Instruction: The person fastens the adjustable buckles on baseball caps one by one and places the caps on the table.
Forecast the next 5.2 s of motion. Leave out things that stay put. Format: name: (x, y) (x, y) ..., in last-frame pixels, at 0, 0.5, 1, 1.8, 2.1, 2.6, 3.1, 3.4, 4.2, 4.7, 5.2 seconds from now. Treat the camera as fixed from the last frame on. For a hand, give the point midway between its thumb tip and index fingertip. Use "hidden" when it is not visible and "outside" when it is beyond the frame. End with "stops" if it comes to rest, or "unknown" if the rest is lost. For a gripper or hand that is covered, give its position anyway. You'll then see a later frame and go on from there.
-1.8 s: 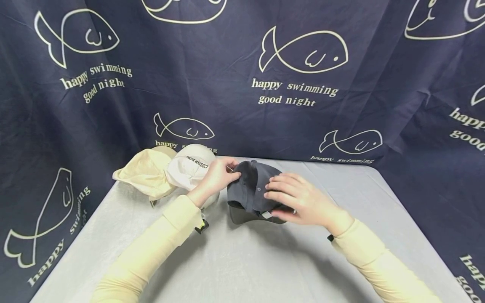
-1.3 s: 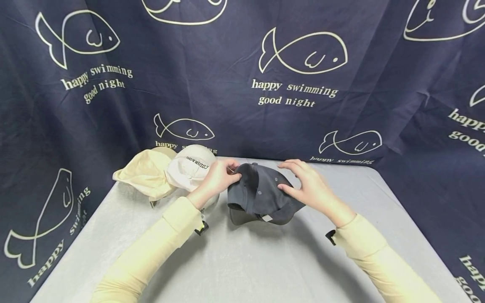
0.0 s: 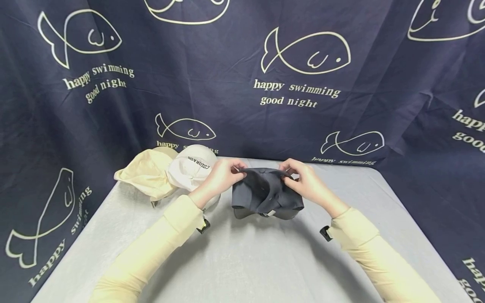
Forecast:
dark gray baseball cap: (266, 193) (277, 183) (295, 176) (319, 166) (322, 166) (326, 168) (326, 166) (324, 170) (324, 181) (320, 183) (320, 183)
left hand: (250, 173) (261, 166) (278, 160) (298, 155) (303, 156) (308, 163) (311, 161) (310, 166) (310, 179) (308, 187) (304, 189)
right hand: (288, 176) (301, 170) (321, 163) (345, 154) (347, 154) (351, 156) (355, 159) (354, 163) (355, 184) (351, 193) (355, 189)

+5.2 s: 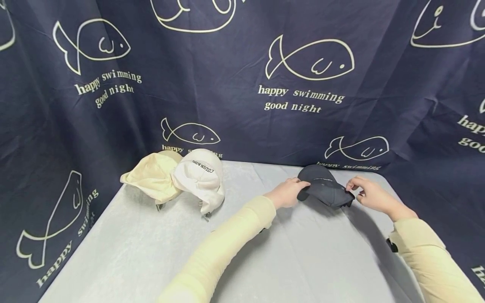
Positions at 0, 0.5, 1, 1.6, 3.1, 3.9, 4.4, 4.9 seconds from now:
white Colorado baseball cap: (199, 177) (199, 177) (199, 177) (199, 177) (204, 180) (206, 181) (209, 182) (214, 176)
left hand: (308, 193) (297, 193) (287, 189) (256, 183) (196, 188) (197, 180) (204, 164) (212, 156)
right hand: (359, 193) (335, 182) (309, 177) (281, 175) (229, 192) (226, 197) (225, 192) (232, 183)

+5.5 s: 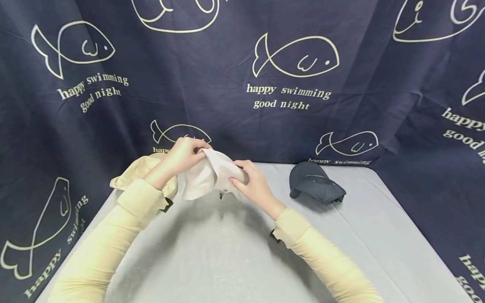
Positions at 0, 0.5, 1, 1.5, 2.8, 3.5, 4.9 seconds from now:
white Colorado baseball cap: (211, 174) (225, 174) (238, 180) (248, 186) (252, 184) stops
left hand: (213, 151) (222, 150) (230, 156) (238, 163) (240, 185) (239, 189) (225, 182)
right hand: (234, 172) (250, 165) (264, 166) (274, 170) (274, 168) (275, 169) (280, 170)

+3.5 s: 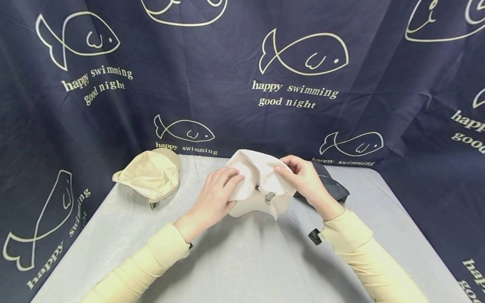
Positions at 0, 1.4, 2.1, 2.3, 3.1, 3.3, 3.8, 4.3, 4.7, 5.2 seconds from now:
left hand: (244, 188) (230, 180) (227, 173) (227, 174) (233, 191) (247, 204) (261, 206) (266, 205) (267, 206) (268, 201)
right hand: (280, 168) (285, 169) (288, 172) (289, 173) (282, 172) stops

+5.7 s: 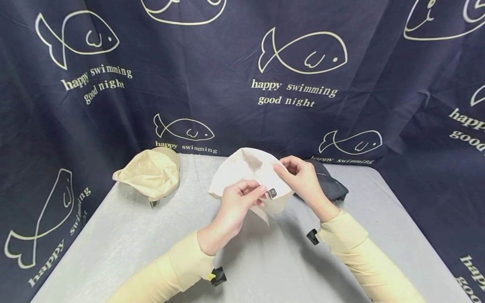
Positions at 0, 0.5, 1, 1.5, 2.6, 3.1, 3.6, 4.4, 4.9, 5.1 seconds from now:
left hand: (271, 188) (273, 179) (272, 170) (272, 169) (271, 171) (269, 181) (263, 200) (269, 206) stops
right hand: (281, 167) (284, 164) (285, 165) (273, 178) (278, 179) (279, 176) (279, 171) stops

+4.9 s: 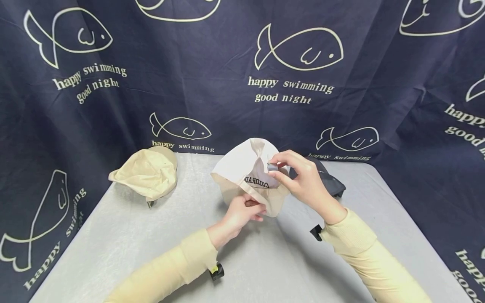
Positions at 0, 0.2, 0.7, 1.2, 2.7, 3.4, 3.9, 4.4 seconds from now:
left hand: (269, 204) (269, 206) (267, 202) (261, 189) (248, 166) (249, 165) (255, 166) (259, 167)

